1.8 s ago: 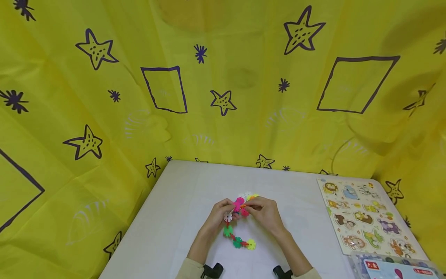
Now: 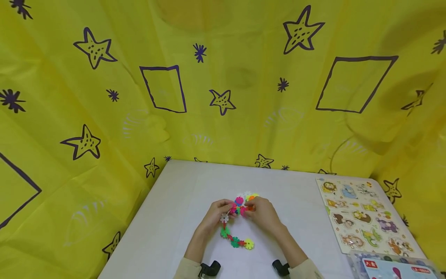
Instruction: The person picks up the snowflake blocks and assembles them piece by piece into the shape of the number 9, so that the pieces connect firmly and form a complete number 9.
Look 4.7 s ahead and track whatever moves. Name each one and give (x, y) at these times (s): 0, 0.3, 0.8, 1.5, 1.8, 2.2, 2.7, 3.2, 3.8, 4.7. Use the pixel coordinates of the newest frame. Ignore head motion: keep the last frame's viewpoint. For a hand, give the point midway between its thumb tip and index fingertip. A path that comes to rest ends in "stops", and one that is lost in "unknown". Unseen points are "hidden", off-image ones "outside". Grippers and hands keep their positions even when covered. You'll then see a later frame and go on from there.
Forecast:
pink snowflake block: (243, 211) (244, 210) (244, 208) (242, 207) (242, 206) (240, 203) (228, 203) (229, 210) (235, 204) (235, 203)
orange snowflake block: hidden hidden hidden hidden hidden hidden (249, 210) (250, 210) (242, 203) (242, 204)

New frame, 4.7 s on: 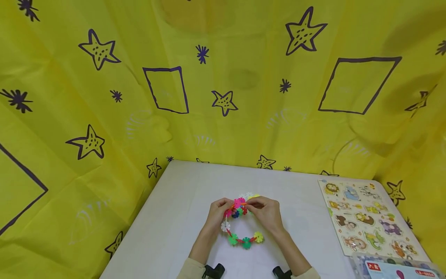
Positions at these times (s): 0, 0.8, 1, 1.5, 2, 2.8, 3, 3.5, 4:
light green snowflake block: hidden hidden hidden hidden hidden (252, 210) (252, 211) (249, 206) (247, 203)
right hand: (249, 206) (249, 205) (249, 206) (248, 207) (250, 206) (256, 212) (256, 214) (255, 208) (253, 203)

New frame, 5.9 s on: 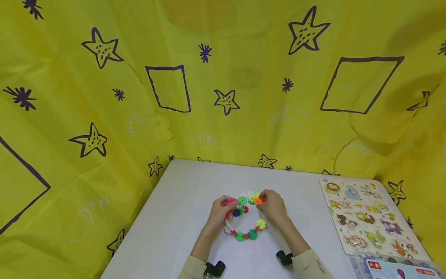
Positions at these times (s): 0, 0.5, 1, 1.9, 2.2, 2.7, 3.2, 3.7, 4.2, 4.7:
multicolored snowflake block chain: (231, 232) (233, 233) (235, 236) stops
pink snowflake block: (229, 201) (229, 211) (229, 213) (228, 216) (229, 216) hidden hidden hidden hidden hidden
orange snowflake block: (257, 201) (252, 199) (245, 202) (244, 205) (245, 206) hidden hidden hidden hidden hidden
orange snowflake block: hidden hidden hidden hidden hidden hidden (261, 201) (257, 200) (249, 203) (247, 204)
right hand: (262, 203) (257, 202) (251, 205) (250, 207) (249, 207) (259, 203) (265, 203) (262, 202) (255, 203) (254, 203)

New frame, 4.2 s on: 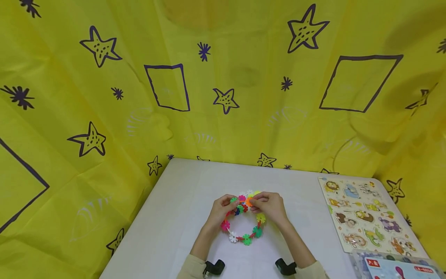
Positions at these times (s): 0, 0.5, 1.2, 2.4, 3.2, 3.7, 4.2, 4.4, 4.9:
light green snowflake block: (234, 200) (234, 200) (231, 201) (227, 203) (228, 208) stops
orange snowflake block: (249, 201) (246, 203) (243, 201) stops
yellow snowflake block: (251, 196) (251, 196) (251, 196) (252, 200) (244, 203) stops

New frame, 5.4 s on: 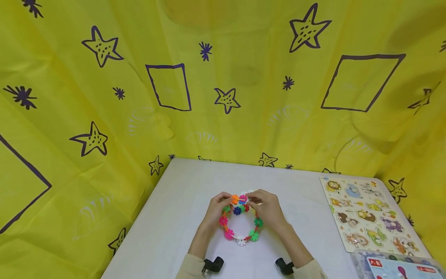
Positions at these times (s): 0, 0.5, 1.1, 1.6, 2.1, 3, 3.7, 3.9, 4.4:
teal green snowflake block: (251, 200) (251, 200) (252, 200) (250, 196) (247, 198) (246, 200) (243, 201) stops
right hand: (250, 201) (258, 198) (257, 201) (255, 197) (253, 199) (252, 201) (258, 195) (263, 194) (263, 195)

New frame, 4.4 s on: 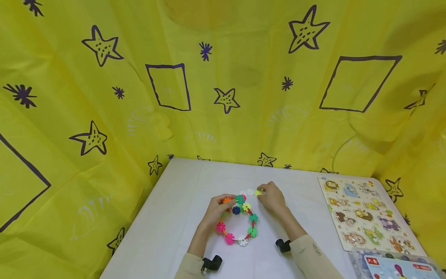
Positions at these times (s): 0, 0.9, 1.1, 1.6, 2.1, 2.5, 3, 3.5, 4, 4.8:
orange snowflake block: (226, 201) (226, 208) stops
yellow snowflake block: (258, 193) (247, 198) (243, 201) (242, 201) (241, 204) (243, 204) stops
right hand: (262, 194) (251, 200) (248, 203) (247, 202) (246, 206) (247, 207) (249, 207) (249, 208) (250, 207) (250, 203)

